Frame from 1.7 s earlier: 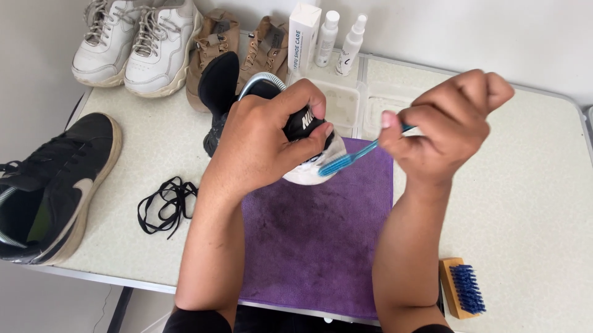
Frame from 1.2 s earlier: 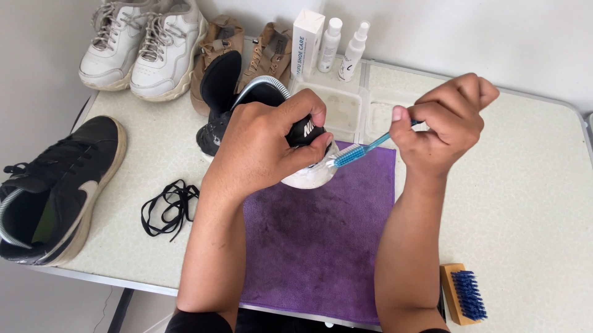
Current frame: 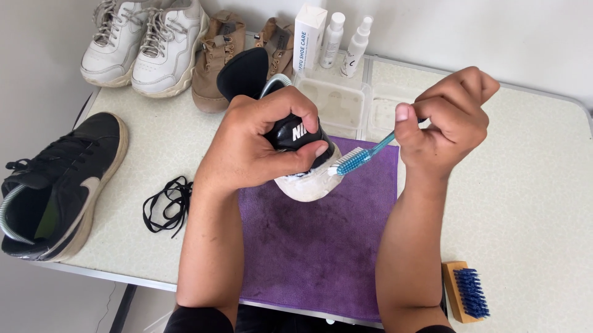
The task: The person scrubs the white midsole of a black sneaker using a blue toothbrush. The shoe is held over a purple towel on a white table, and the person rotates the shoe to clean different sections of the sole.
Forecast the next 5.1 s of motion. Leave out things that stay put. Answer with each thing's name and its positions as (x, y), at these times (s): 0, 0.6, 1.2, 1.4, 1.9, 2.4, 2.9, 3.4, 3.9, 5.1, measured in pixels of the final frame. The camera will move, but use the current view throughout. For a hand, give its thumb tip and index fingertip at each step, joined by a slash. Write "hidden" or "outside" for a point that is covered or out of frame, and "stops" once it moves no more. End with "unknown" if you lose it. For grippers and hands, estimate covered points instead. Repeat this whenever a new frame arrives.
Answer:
blue toothbrush: (389, 139) (360, 159) (386, 142) (362, 160) (379, 144) (387, 128) (379, 137) (356, 150) (377, 138) (353, 150)
left hand: (325, 141)/(310, 132) (324, 133)/(306, 125) (315, 126)/(300, 123) (317, 126)/(301, 122) (317, 122)/(302, 118) (313, 119)/(307, 118) (315, 116)/(325, 110) (311, 111)/(322, 104) (304, 104)/(313, 98) (314, 111)/(321, 104)
right hand: (403, 103)/(416, 128) (361, 130)/(380, 143) (398, 106)/(409, 130) (366, 128)/(379, 141) (389, 114)/(400, 129) (398, 94)/(412, 126) (388, 104)/(401, 129) (355, 121)/(376, 135) (384, 105)/(399, 130) (354, 115)/(370, 135)

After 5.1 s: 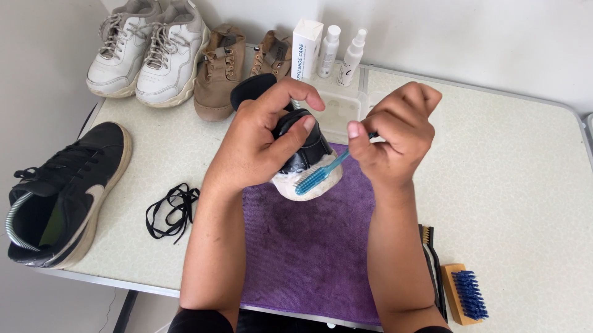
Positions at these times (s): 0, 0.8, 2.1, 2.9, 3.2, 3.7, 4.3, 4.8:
black Nike sneaker without laces: (296, 144) (297, 145) (291, 139) (292, 140) (292, 139) (287, 137) (292, 132) (295, 128)
blue toothbrush: (349, 154) (355, 147) (350, 150) (359, 143) (352, 150) (358, 152) (372, 145) (352, 149)
left hand: (311, 117)/(318, 110) (310, 116)/(317, 109) (294, 108)/(298, 101) (293, 109)/(297, 99) (295, 109)/(299, 99) (287, 104)/(291, 95) (294, 100)/(299, 93) (295, 98)/(299, 87)
right hand: (350, 120)/(365, 139) (360, 119)/(373, 137) (354, 115)/(366, 140) (363, 111)/(374, 136) (354, 117)/(369, 142) (366, 122)/(374, 139) (380, 114)/(397, 134) (352, 122)/(375, 136)

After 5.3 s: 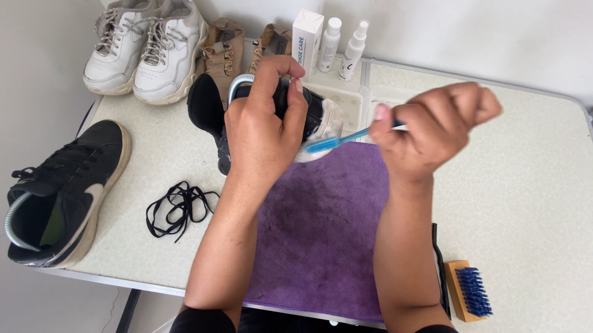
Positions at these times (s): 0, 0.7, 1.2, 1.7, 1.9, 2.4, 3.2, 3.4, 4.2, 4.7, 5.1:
black Nike sneaker without laces: (283, 120) (283, 121) (279, 128) (271, 132) (263, 132) (260, 133) (262, 133) (263, 134) (268, 200) stops
blue toothbrush: (369, 130) (351, 133) (374, 121) (346, 126) (352, 122) (339, 125) (341, 125) (335, 125) (326, 139) (301, 141) (303, 143)
left hand: (293, 87)/(296, 77) (268, 67)/(266, 64) (259, 60)/(252, 55) (260, 73)/(269, 71) (241, 80)/(244, 66) (230, 75)/(233, 89) (235, 72)/(241, 82) (254, 66)/(250, 75) (258, 102)/(241, 136) (253, 125)/(255, 138) (251, 130)/(254, 138)
right hand: (380, 110)/(397, 121) (358, 112)/(378, 122) (396, 96)/(408, 124) (356, 104)/(372, 121) (365, 99)/(381, 123) (355, 100)/(368, 127) (360, 105)/(367, 123) (352, 103)/(361, 122) (329, 113)/(347, 131) (301, 123)/(316, 131) (303, 124)/(318, 136)

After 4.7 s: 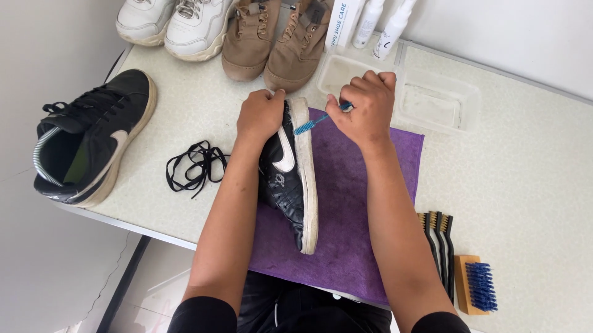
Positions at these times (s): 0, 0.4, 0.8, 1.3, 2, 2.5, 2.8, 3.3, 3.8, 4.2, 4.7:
blue toothbrush: (328, 115) (329, 118) (327, 128) (335, 121) (336, 122) (326, 133) (324, 119) (332, 120) (327, 143) (326, 147) (334, 126)
right hand: (330, 96)/(345, 106) (332, 98)/(346, 112) (334, 108)/(343, 125) (349, 103)/(352, 120) (344, 106)/(351, 122) (330, 113)/(341, 128) (335, 101)/(342, 117) (343, 102)/(349, 116) (329, 120)/(340, 133) (327, 127)/(336, 137) (343, 110)/(349, 123)

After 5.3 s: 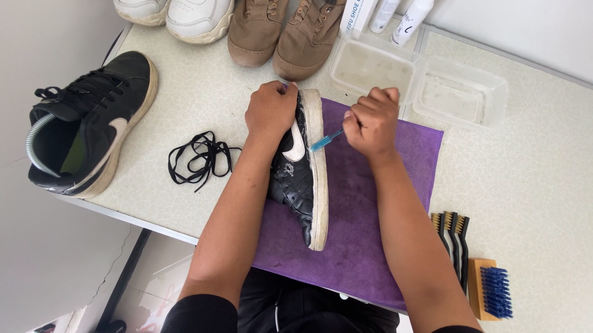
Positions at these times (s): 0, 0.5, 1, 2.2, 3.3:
right hand: (347, 111)/(356, 124) (346, 111)/(355, 125) (337, 117)/(345, 130) (341, 114)/(351, 125) (338, 117)/(349, 131)

